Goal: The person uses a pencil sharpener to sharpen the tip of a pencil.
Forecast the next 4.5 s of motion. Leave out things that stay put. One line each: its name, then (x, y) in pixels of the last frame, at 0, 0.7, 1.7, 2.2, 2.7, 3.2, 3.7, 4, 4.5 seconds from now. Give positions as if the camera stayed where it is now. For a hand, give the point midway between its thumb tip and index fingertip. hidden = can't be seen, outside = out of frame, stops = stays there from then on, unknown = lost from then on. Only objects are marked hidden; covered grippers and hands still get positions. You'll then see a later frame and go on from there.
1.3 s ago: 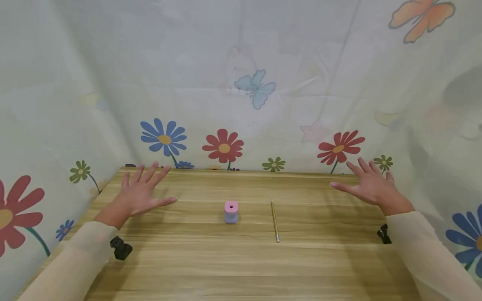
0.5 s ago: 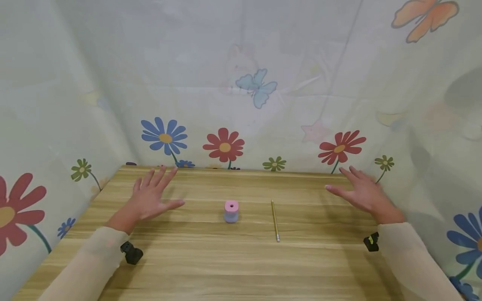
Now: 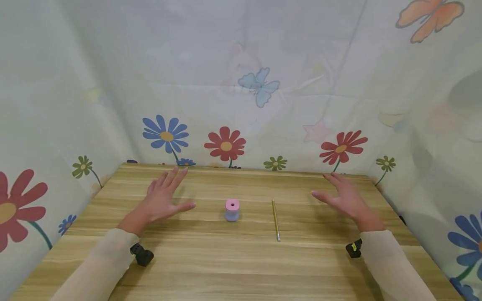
right hand: (312, 183) (294, 191) (278, 195) (271, 199) (270, 204) (269, 210) (269, 215) stops

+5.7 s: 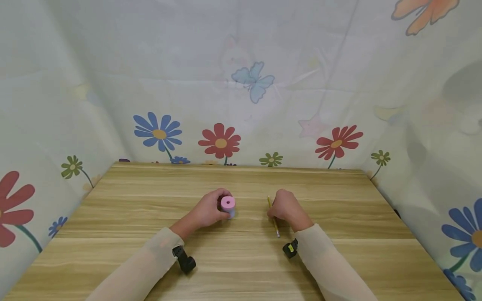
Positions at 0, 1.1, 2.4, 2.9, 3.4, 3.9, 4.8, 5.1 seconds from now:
pink and lavender pencil sharpener: (228, 207) (229, 207) (221, 203) (220, 202) (218, 200) (217, 199) (220, 200) (222, 200)
yellow pencil: (273, 217) (275, 216) (277, 212) (278, 211) (279, 208) (279, 206) stops
left hand: (228, 205) (228, 206) (221, 202) (220, 202) (218, 201) (217, 199) (222, 199) (223, 199)

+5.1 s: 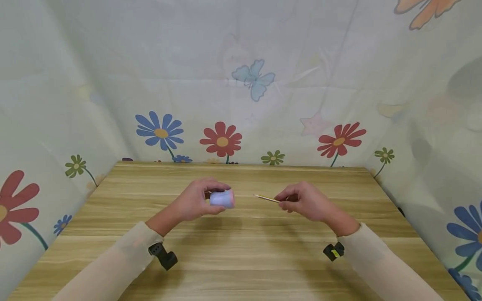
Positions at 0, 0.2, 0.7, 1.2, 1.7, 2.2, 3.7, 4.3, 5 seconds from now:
pink and lavender pencil sharpener: (222, 199) (223, 200) (225, 201) (227, 202) (230, 203) (233, 203) (235, 204) (234, 201) (231, 197)
yellow pencil: (279, 201) (279, 202) (274, 203) (271, 204) (267, 204) (264, 204) (259, 203) (257, 201) (255, 198)
left hand: (224, 198) (226, 198) (228, 200) (230, 201) (232, 201) (235, 203) (238, 202) (237, 200) (234, 197)
right hand: (272, 203) (272, 204) (267, 205) (264, 205) (261, 206) (257, 206) (252, 206) (249, 205) (249, 202)

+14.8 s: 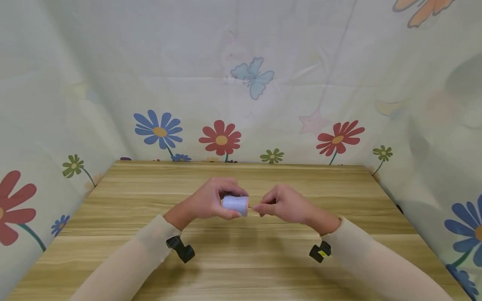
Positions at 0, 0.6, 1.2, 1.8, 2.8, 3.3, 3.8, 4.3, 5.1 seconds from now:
right hand: (252, 213) (251, 202) (250, 209) (253, 212) (254, 211) (251, 205) (252, 212) (250, 206) (253, 207)

